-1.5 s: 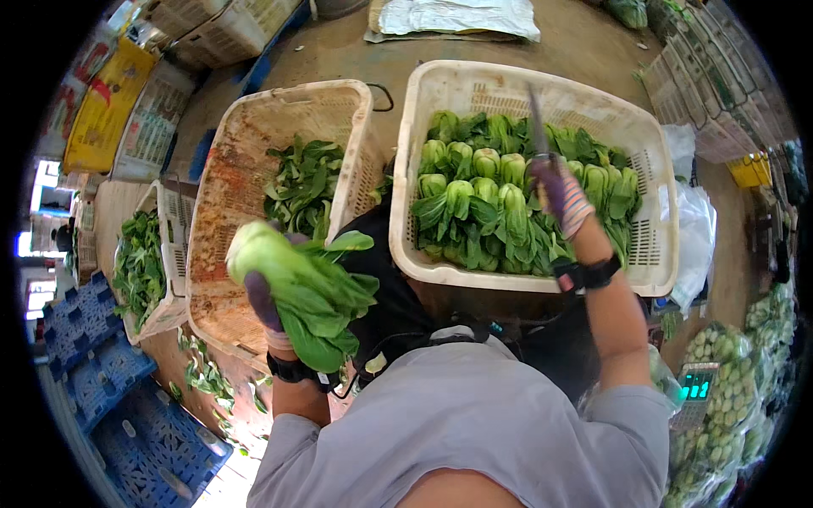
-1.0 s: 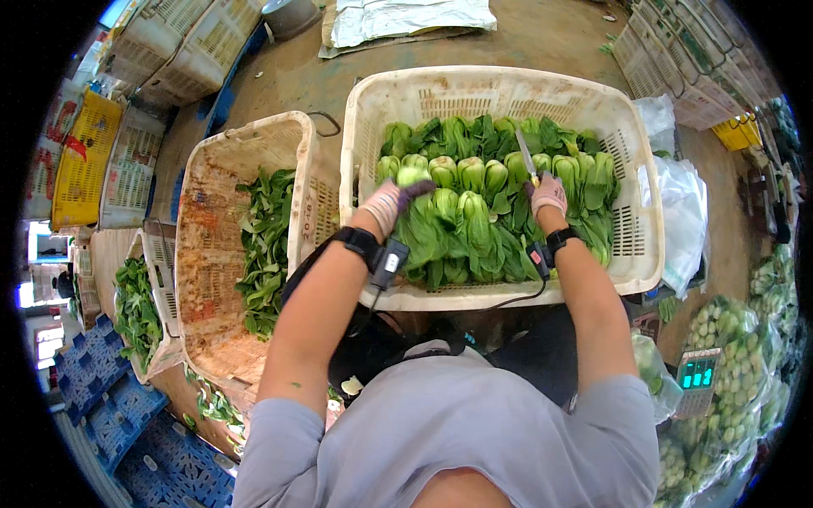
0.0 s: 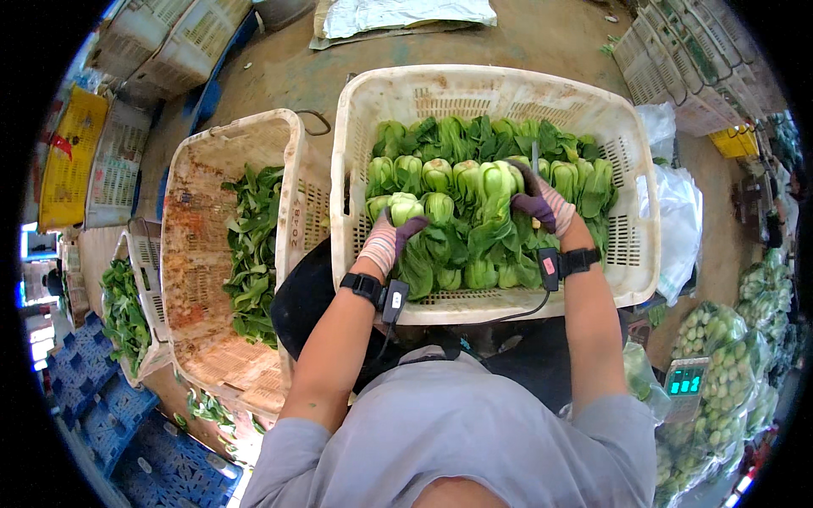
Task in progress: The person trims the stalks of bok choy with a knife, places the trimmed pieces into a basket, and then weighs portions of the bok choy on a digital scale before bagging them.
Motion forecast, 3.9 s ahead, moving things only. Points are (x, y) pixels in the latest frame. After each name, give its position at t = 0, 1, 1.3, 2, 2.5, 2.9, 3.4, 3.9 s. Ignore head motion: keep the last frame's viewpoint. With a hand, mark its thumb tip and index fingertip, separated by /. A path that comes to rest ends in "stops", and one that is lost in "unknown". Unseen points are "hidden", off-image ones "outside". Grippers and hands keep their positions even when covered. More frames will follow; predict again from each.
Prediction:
bok choy head: (408, 229) hidden hidden hidden (344, 219) stops
long-leafed bok choy head: (495, 201) (341, 360) (271, 380) (281, 366) (314, 358) (338, 364) (390, 379) (278, 405)
bok choy leaf: hidden (316, 144) (220, 399) hidden hidden hidden hidden hidden
bok choy leaf: hidden hidden hidden hidden (324, 344) (364, 354) (291, 360) hidden
left hand: (427, 222)/(406, 201) (399, 360)/(372, 283) (367, 354)/(306, 302) (264, 297)/(312, 271) (311, 292)/(334, 265) (348, 300)/(357, 266) (255, 292)/(276, 273) (312, 318)/(324, 277)
right hand: (510, 204)/(501, 164) (322, 222)/(323, 207) (323, 252)/(307, 224) (401, 220)/(376, 207) (373, 291)/(359, 251) (386, 319)/(366, 250) (430, 289)/(379, 289) (361, 329)/(307, 299)

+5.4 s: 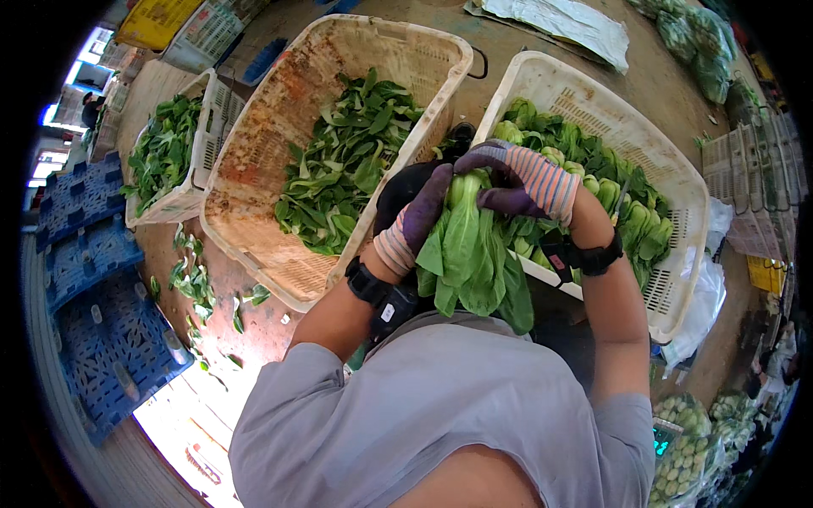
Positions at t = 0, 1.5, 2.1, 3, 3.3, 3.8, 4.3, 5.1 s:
knife with wooden handle: (620, 206) (620, 206) (592, 196) (524, 178) (400, 192) (509, 102) (607, 209) (607, 209)
bok choy head: (506, 137) (506, 137) (506, 137) (506, 137) (506, 137) (506, 137) (506, 137) (475, 140)
long-leafed bok choy head: (467, 235) (415, 237) (438, 216) (444, 198) (399, 190) (326, 187) (450, 149) (446, 160)
left hand: (450, 165)/(486, 168) (415, 185)/(468, 198) (414, 215)/(447, 181) (464, 206)/(455, 175) (432, 203)/(406, 170) (350, 192)/(324, 163) (436, 88)/(468, 109) (431, 146)/(469, 132)
right hand: (479, 198)/(460, 168) (445, 160)/(436, 138) (584, 123)/(587, 112) (531, 194)/(530, 176) (450, 197)/(444, 169) (505, 108)/(513, 104) (567, 156)/(578, 160) (568, 136)/(555, 137)

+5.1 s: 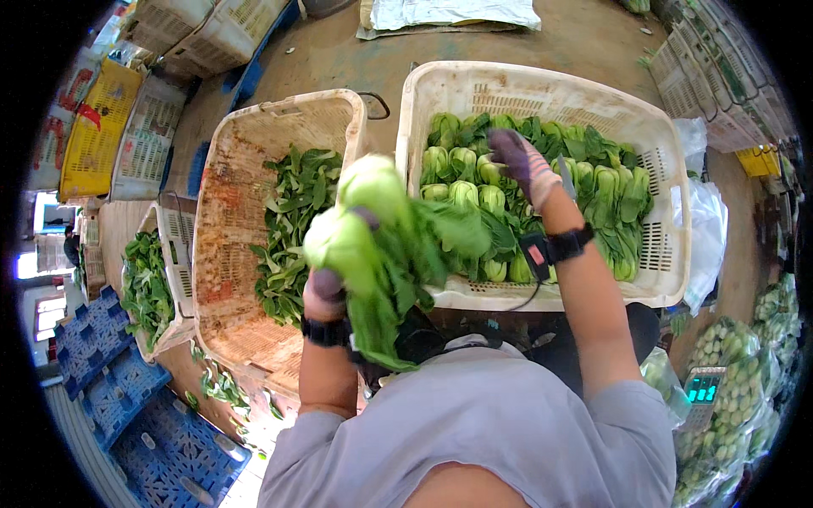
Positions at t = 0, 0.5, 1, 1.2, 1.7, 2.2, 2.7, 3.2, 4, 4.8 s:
bok choy head: (387, 210) (390, 238) (398, 231) (400, 222) (598, 329) (633, 364) (628, 346) (401, 295) (642, 412) (628, 451)
long-leafed bok choy head: (352, 267) (350, 287) (365, 284) (373, 291) (553, 409) (587, 405) (581, 389) (373, 350) (599, 426) (606, 457)
bok choy head: (493, 208) (472, 198) (512, 187) (559, 205) (603, 421) (625, 456) (634, 434) (585, 228) (645, 435) hidden
plump bok choy head: (462, 199) (462, 199) (509, 183) (533, 175) (662, 378) (668, 430) (680, 418) (553, 221) hidden hidden
clear plastic bag of bok choy: (663, 385) (663, 385) (663, 385) (663, 385) (663, 385) (663, 385) (663, 385) (663, 385) (663, 385) (634, 413)
left hand: (324, 273)/(370, 215) (310, 286)/(350, 252) (319, 273)/(357, 231) (366, 294)/(389, 248) (529, 441)/(593, 404) (560, 442)/(610, 408) (574, 427)/(613, 363) (321, 372)/(373, 294) (576, 458)/(615, 431) (602, 449)/(616, 447)
right hand: (493, 145)/(483, 147) (467, 203)/(486, 193) (512, 195)/(506, 185) (557, 244)/(546, 187) (575, 431)/(637, 411) (602, 464)/(651, 450) (620, 437)/(666, 433) (617, 213)/(584, 202) (649, 449)/(668, 429) (589, 438)/(595, 426)

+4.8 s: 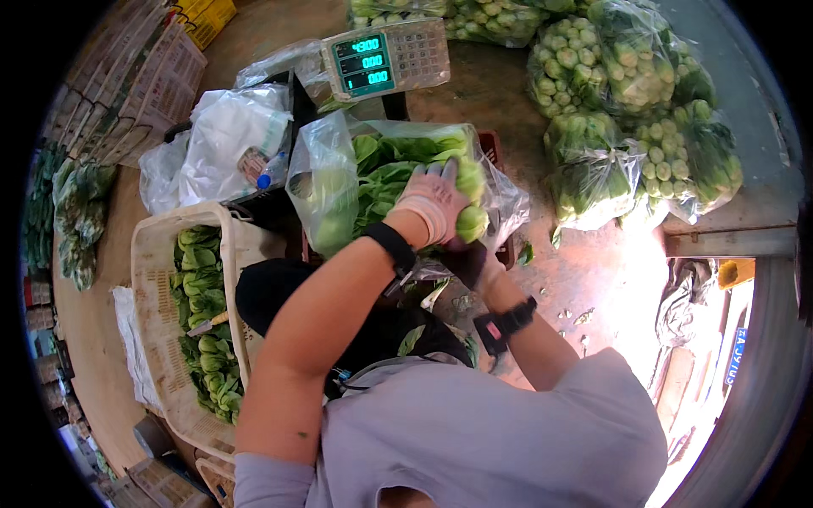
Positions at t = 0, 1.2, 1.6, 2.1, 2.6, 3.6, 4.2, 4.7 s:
knife with wooden handle: (210, 324) (210, 324) (210, 324) (210, 324) (210, 324) (210, 324) (210, 324) (222, 305)
bok choy head: (460, 180) (471, 212) (451, 203) (442, 211) (442, 211) hidden hidden hidden
long-leafed bok choy head: (467, 224) (464, 241) (452, 233) (452, 233) (452, 233) hidden hidden hidden
plump bok choy head: hidden hidden hidden hidden hidden (239, 387) (211, 422) (208, 455)
clear plastic bag of bok choy: (400, 188) (403, 192) (388, 198) (397, 217) (370, 234) (370, 234) hidden hidden
left hand: (445, 244)/(454, 205) (469, 234)/(485, 204) (434, 214)/(459, 197) (358, 212)/(344, 182) (260, 317)/(246, 297) (213, 487)/(212, 479) (218, 426)/(203, 433) (205, 444)/(204, 456)
right hand: (456, 239)/(446, 224) (524, 205)/(507, 191) (527, 207)/(508, 190) (519, 201)/(513, 194) (524, 181)/(527, 177) (241, 393)/(233, 374) (199, 404)/(194, 400) (230, 304)/(230, 289)

